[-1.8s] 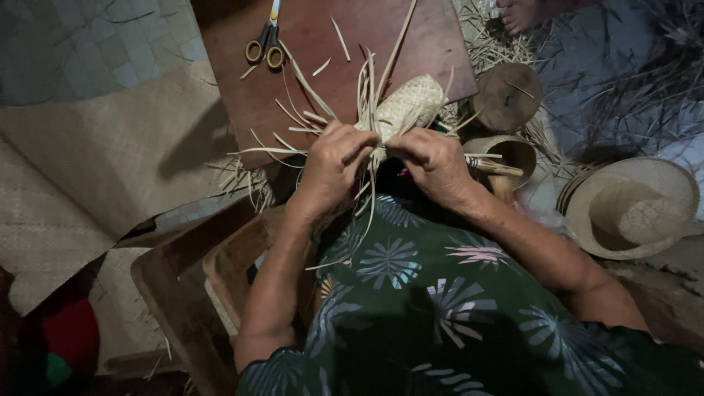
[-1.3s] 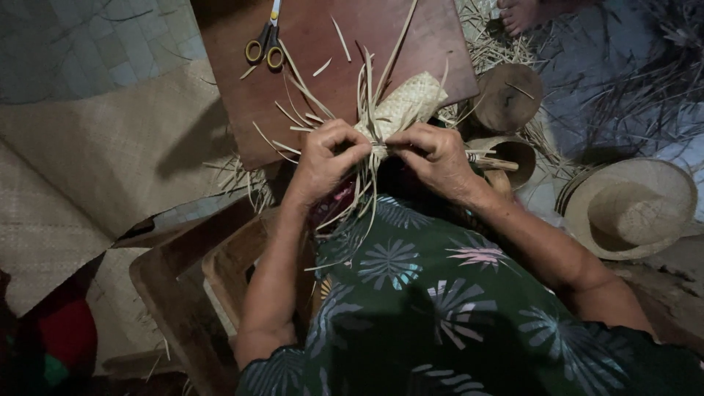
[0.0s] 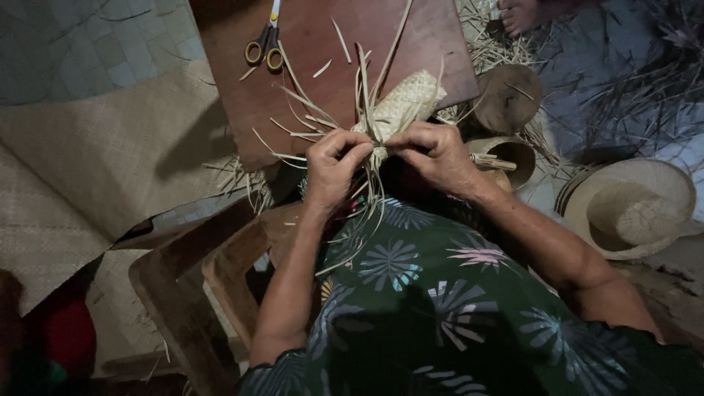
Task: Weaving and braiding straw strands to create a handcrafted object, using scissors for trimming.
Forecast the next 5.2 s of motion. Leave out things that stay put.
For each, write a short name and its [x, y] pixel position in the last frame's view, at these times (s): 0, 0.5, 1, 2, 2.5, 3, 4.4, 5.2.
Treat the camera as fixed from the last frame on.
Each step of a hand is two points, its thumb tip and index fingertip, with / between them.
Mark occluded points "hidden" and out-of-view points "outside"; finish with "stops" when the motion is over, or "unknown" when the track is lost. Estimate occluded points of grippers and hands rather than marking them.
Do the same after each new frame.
woven straw piece with loose strands: [394, 116] [394, 115] [394, 114] [382, 110] [378, 107] [378, 109] [398, 149] [407, 170]
wooden stick tool: [475, 160] [476, 158] [476, 159] [474, 161] [497, 156] [487, 163] [522, 148] hidden
left hand: [372, 148]/[370, 145] [370, 147]/[368, 143] [371, 147]/[370, 141] [346, 132]/[365, 137] [351, 136]/[353, 150] [372, 143]/[357, 144] [368, 163]/[367, 156] [379, 184]/[384, 179]
right hand: [398, 152]/[389, 146] [397, 151]/[386, 144] [397, 152]/[388, 141] [398, 147]/[378, 135] [403, 166]/[389, 135] [416, 149]/[394, 131] [423, 158]/[429, 126] [424, 170]/[420, 132]

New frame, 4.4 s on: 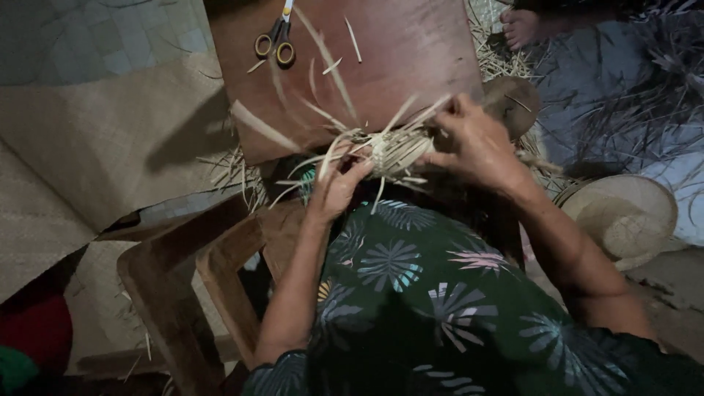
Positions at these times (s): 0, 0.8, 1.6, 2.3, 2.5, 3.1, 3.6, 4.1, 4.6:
woven straw piece with loose strands: [405, 152] [420, 170] [407, 176] [412, 180] [412, 180] [412, 181] [403, 170] [388, 165] [395, 179]
black and yellow scissors: [282, 27] [282, 27] [282, 27] [282, 27] [282, 27] [282, 27] [282, 27] [283, 24] [271, 54]
wooden stick tool: [521, 157] hidden [484, 165] hidden hidden hidden hidden hidden [512, 117]
left hand: [371, 166]/[370, 158] [384, 186]/[389, 181] [362, 165]/[361, 166] [377, 182]/[374, 170] [373, 179]/[368, 165] [329, 159]/[321, 161] [186, 139]/[182, 145] [274, 48]/[272, 41] [258, 74]/[263, 66]
right hand: [424, 162]/[432, 131] [429, 173]/[426, 137] [404, 204]/[407, 155] [404, 206]/[403, 155] [402, 207]/[402, 156] [403, 200]/[404, 156] [405, 195]/[402, 153] [407, 176]/[397, 136] [423, 84]/[422, 56]

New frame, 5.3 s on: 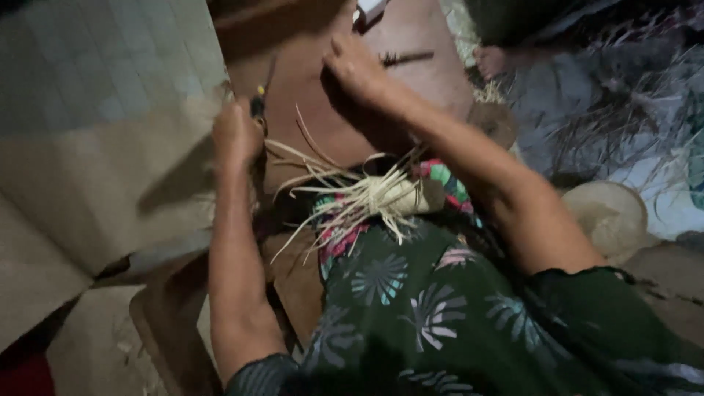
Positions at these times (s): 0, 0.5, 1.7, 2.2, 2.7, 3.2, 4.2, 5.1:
woven straw piece with loose strands: [394, 196] [391, 189] [370, 180] [367, 188] [372, 186] [371, 184] [297, 93] [328, 109]
black and yellow scissors: [260, 99] [192, 156] [323, 175] [329, 179] [347, 173] [347, 171] [169, 244] [310, 144]
left hand: [249, 123]/[246, 119] [214, 177]/[208, 154] [366, 188]/[313, 164] [363, 179]/[322, 168] [377, 172]/[333, 157] [372, 175]/[339, 158] [213, 220]/[179, 219] [337, 146]/[297, 130]
right hand: [327, 62]/[333, 63] [390, 168]/[385, 158] [352, 203]/[377, 153] [396, 182]/[395, 170] [385, 179]/[391, 167] [376, 164]/[382, 155] [380, 71]/[373, 73] [566, 364]/[598, 370]

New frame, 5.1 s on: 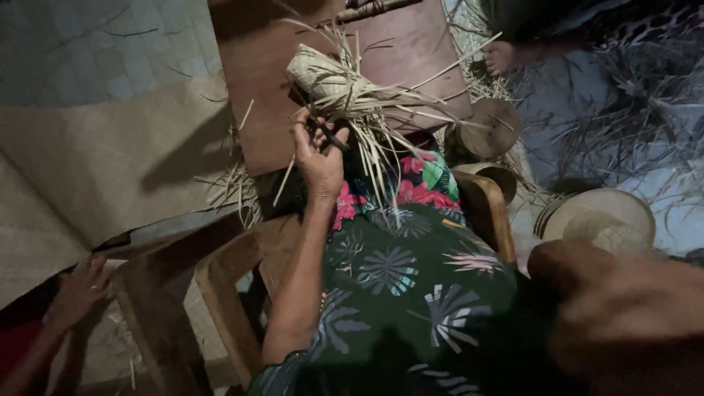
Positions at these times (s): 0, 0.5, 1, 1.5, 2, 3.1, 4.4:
woven straw piece with loose strands: [339, 88] [339, 88] [339, 88] [341, 90] [348, 83] [354, 72] [361, 80]
black and yellow scissors: [319, 123] [327, 126] [323, 124] [325, 121] [319, 98] [365, 99] [383, 196]
left hand: [345, 129]/[306, 110] [352, 132]/[316, 112] [349, 131]/[314, 113] [345, 133]/[313, 110] [336, 112]/[306, 89] [349, 127]/[344, 84] [404, 233]/[397, 203]

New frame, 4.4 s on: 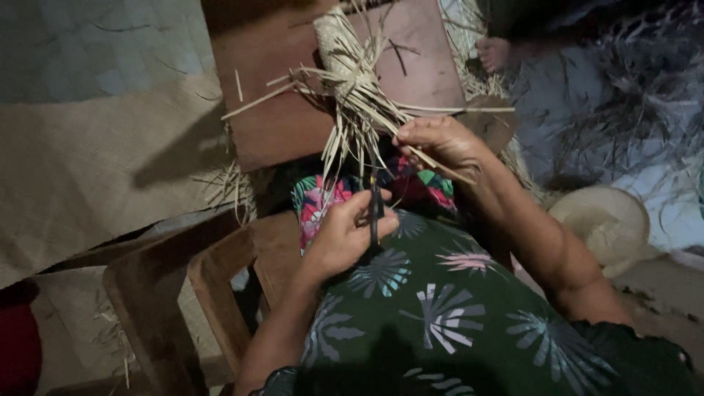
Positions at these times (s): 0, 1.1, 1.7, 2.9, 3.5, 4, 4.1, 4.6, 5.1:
black and yellow scissors: [374, 189] [386, 174] [379, 179] [374, 187] [306, 130] [317, 124] [320, 123] [323, 101] [328, 94]
left hand: [395, 227]/[389, 196] [402, 202]/[393, 189] [403, 200]/[395, 194] [392, 227]/[393, 203] [340, 142]/[325, 131] [347, 135]/[335, 125] [348, 135]/[336, 124] [348, 115]/[331, 109] [350, 112]/[332, 106]
right hand: [401, 130]/[402, 134] [389, 154]/[392, 154] [386, 159]/[384, 156] [471, 62]/[468, 62] [374, 129]/[358, 116] [353, 129]/[362, 125] [357, 128]/[363, 122] [361, 131]/[364, 130] [366, 154]/[369, 149]

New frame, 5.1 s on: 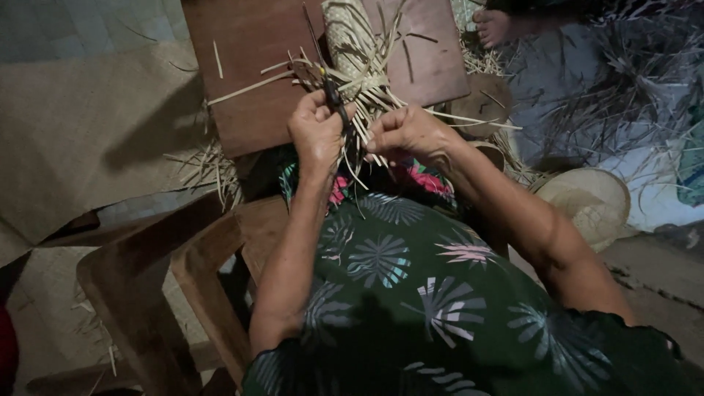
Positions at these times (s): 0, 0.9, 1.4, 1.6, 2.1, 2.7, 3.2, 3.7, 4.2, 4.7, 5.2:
black and yellow scissors: [328, 81] [361, 199] [365, 201] [364, 197] [360, 196] [362, 196] [366, 179] [368, 176] [311, 148] [300, 111] [300, 114]
left hand: [352, 103]/[332, 94] [377, 229]/[373, 209] [377, 240]/[366, 219] [375, 237]/[364, 216] [373, 232]/[356, 222] [370, 229]/[359, 206] [379, 215]/[362, 203] [386, 208]/[366, 210] [346, 173]/[332, 157] [329, 122]/[318, 112] [336, 128]/[321, 112]
right hand: [368, 150]/[371, 144] [380, 154]/[384, 152] [378, 147]/[384, 146] [377, 146]/[384, 144] [380, 145]/[386, 142] [380, 145]/[384, 143] [375, 155]/[379, 149] [373, 154]/[377, 150] [380, 151]/[385, 149] [404, 148]/[403, 144] [398, 138]/[392, 132]

